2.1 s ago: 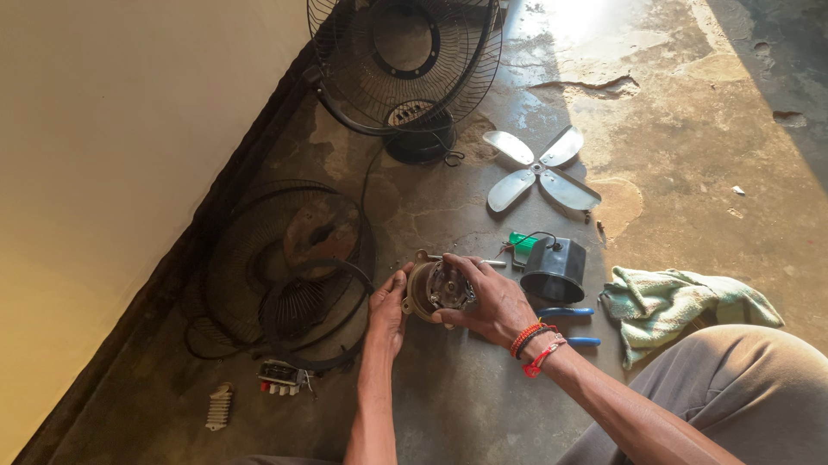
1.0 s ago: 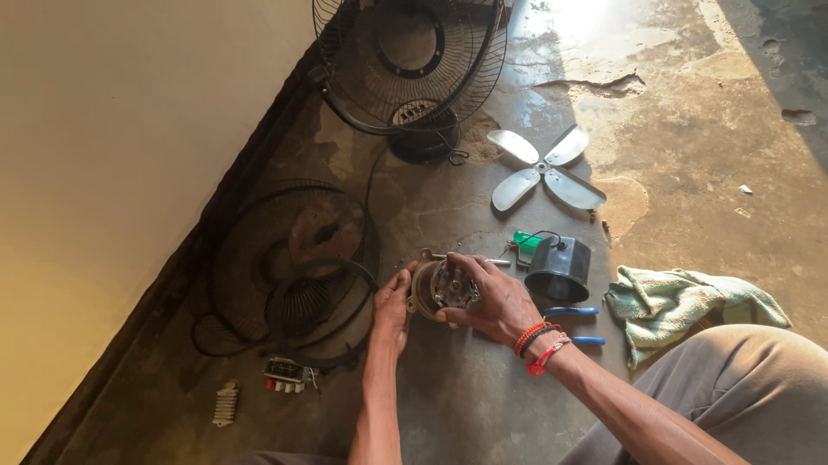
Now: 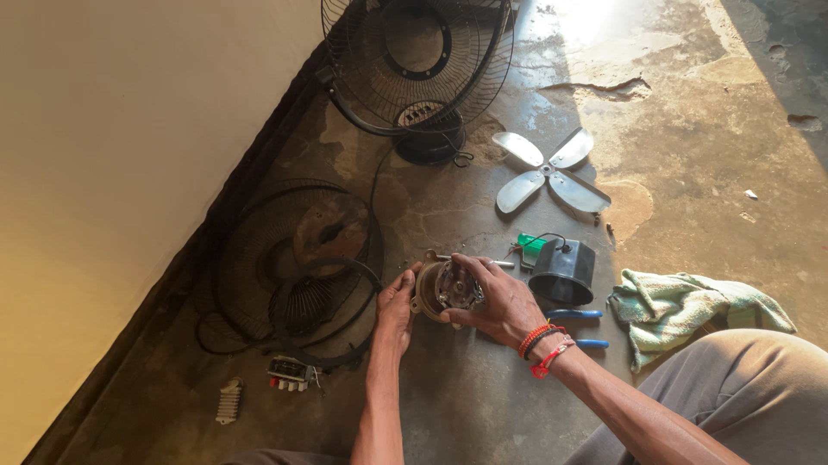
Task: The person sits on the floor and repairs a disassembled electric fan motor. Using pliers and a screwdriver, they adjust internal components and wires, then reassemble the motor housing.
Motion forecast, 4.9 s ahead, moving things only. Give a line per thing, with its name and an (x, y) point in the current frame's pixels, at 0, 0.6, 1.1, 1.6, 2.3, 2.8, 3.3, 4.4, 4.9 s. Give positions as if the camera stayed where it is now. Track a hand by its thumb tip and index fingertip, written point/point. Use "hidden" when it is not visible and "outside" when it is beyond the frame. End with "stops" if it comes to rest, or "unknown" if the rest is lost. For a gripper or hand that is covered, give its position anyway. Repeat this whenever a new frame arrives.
round metal fan motor: (448, 288) (448, 288) (449, 289) (452, 287) (445, 286) (448, 290) (445, 291) (423, 292) (423, 290)
left hand: (409, 272)/(421, 265) (410, 271)/(423, 263) (406, 254)/(421, 264) (456, 266)/(418, 260) (456, 264)/(420, 261) (456, 266)/(418, 259) (457, 265)/(419, 260) (453, 266)/(425, 270) (461, 267)/(431, 271)
right hand: (445, 321)/(457, 255) (446, 319)/(458, 254) (446, 321)/(458, 252) (450, 310)/(457, 256) (451, 305)/(452, 260) (456, 313)/(453, 255) (452, 318)/(454, 260) (457, 317)/(454, 263) (460, 319)/(456, 264)

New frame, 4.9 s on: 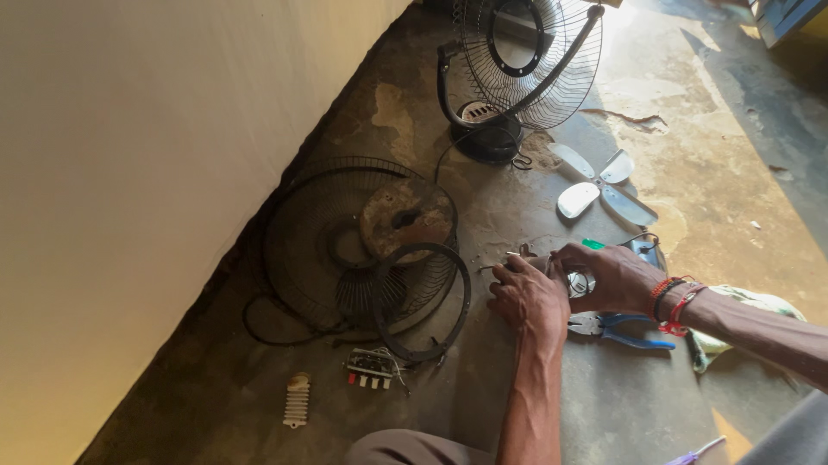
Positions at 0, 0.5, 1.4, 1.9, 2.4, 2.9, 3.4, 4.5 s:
round metal fan motor: (550, 274) (558, 273) (585, 277) (605, 282) (592, 269) (592, 269) (592, 269) (583, 276)
purple-handled screwdriver: (695, 453) (695, 453) (695, 453) (695, 453) (695, 453) (695, 453) (695, 453) (646, 309)
left hand: (557, 259)/(512, 263) (563, 263)/(516, 263) (572, 260)/(516, 258) (589, 265)/(575, 250) (630, 289)/(615, 289) (652, 340)/(629, 331) (651, 363)/(628, 355) (573, 281)/(561, 273)
right hand: (563, 307)/(555, 255) (568, 311)/(559, 260) (582, 306)/(577, 258) (595, 309)/(582, 253) (635, 335)/(628, 295) (660, 384)/(649, 350) (684, 435)/(666, 369) (629, 293)/(615, 254)

